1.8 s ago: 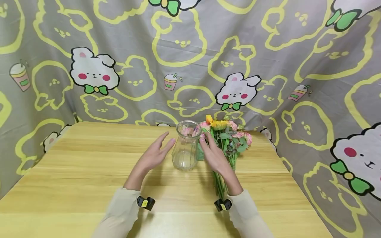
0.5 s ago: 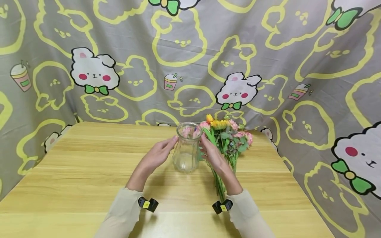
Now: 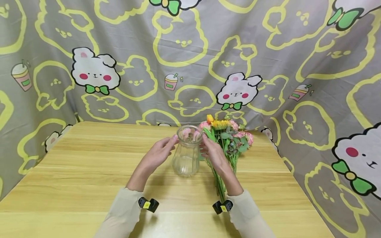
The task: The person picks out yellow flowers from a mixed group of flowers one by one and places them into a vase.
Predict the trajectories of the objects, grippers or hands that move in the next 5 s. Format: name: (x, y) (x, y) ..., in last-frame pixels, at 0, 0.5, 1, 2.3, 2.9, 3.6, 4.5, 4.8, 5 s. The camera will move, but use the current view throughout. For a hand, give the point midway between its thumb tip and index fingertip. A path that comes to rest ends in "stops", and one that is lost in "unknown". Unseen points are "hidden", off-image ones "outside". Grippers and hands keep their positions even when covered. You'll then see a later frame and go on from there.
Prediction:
right hand: (202, 137) (202, 138) (201, 139) (201, 139) (201, 139) (212, 136) (223, 145) (225, 148) (225, 149)

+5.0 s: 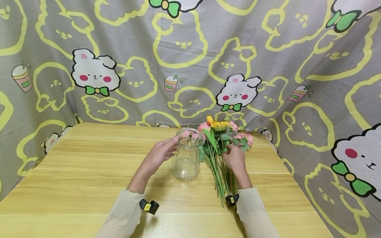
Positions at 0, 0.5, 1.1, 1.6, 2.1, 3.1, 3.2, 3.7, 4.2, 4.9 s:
yellow sunflower: (220, 128) (220, 127) (220, 125) (221, 124) (222, 121) (222, 115) (222, 113) (220, 100) (220, 81) (229, 46)
right hand: (225, 150) (224, 150) (227, 149) (227, 147) (227, 145) (222, 139) (223, 138) (220, 123) (221, 108) (220, 81)

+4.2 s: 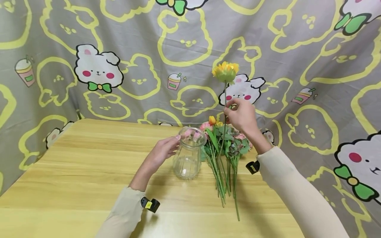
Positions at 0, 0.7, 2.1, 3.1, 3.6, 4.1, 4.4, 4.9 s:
yellow sunflower: (226, 81) (237, 45) (195, 85) (185, 103) (181, 107) (177, 107) stops
right hand: (225, 108) (225, 80) (194, 116) (187, 133) (185, 135) (186, 135) (187, 133) (194, 121)

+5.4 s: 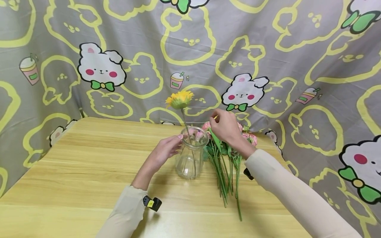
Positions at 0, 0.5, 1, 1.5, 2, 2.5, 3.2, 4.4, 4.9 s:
yellow-orange tulip: (217, 142) (217, 142) (217, 142) (217, 142) (217, 139) (218, 139) (218, 139) (218, 128) (218, 114)
right hand: (211, 118) (216, 127) (220, 143) (221, 151) (221, 153) (221, 154) (222, 155) (222, 138) (220, 122)

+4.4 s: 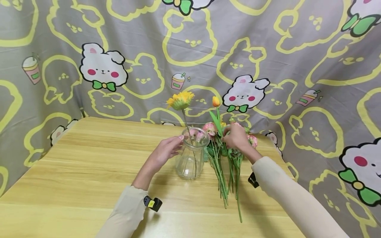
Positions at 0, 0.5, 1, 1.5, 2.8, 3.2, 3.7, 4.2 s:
yellow-orange tulip: (220, 128) (219, 114) (222, 91) (219, 80) (200, 113) (196, 118) (194, 121) (193, 124)
right hand: (223, 139) (221, 123) (222, 99) (219, 88) (199, 121) (196, 127) (195, 131) (194, 133)

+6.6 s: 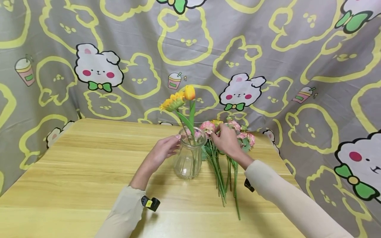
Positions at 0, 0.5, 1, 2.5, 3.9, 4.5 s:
pink flower sprig with leaves: (210, 133) (210, 133) (217, 136) (222, 130) (247, 135) (245, 135)
right hand: (213, 133) (214, 151) (215, 157) (221, 153) (239, 155) (237, 155)

